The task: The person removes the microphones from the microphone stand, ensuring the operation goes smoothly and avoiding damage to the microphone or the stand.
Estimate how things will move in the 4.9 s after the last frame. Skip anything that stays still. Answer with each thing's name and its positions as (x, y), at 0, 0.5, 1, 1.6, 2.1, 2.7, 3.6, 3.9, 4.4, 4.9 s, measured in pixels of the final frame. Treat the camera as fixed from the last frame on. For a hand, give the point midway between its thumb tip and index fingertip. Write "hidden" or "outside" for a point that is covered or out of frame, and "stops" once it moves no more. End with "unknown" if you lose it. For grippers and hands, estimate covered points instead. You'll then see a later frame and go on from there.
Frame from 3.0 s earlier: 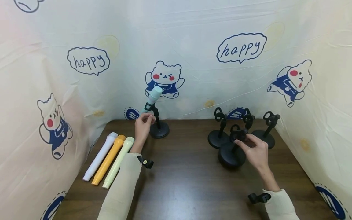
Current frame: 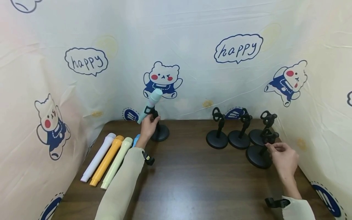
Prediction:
mint green microphone: (151, 104) (161, 109) (180, 121) (188, 129) (189, 128) (189, 128) (181, 133) stops
black microphone stand: (158, 125) (165, 130) (184, 144) (191, 150) stops
left hand: (152, 118) (162, 124) (182, 136) (188, 143) (180, 135) (188, 129) (181, 130) (181, 129) stops
right hand: (265, 146) (237, 144) (199, 141) (187, 144) (183, 144) (185, 143) (185, 145) (184, 144) stops

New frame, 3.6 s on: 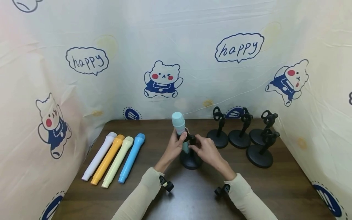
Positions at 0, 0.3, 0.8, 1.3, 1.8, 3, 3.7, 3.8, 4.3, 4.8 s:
mint green microphone: (181, 132) (182, 132) (182, 132) (184, 132) (183, 132) (180, 123) (161, 97) (160, 97) (159, 99) (155, 105)
left hand: (181, 130) (182, 129) (180, 127) (181, 127) (180, 127) (178, 115) (159, 87) (158, 87) (157, 87) (152, 92)

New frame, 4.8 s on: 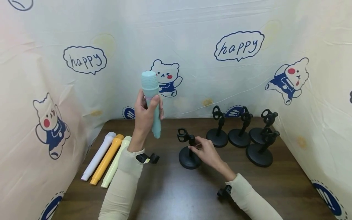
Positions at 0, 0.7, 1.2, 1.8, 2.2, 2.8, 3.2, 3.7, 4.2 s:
mint green microphone: (153, 105) (146, 117) (145, 130) (141, 141) (140, 146) (141, 152) (141, 156) (141, 158) (143, 161)
black microphone stand: (190, 149) (196, 150) (203, 149) (215, 150) (223, 150) (232, 150) (236, 149) stops
left hand: (151, 92) (145, 104) (145, 116) (141, 127) (141, 132) (141, 137) (140, 143) (140, 146) (142, 149)
right hand: (184, 146) (190, 146) (197, 145) (211, 146) (220, 146) (230, 146) (234, 145) stops

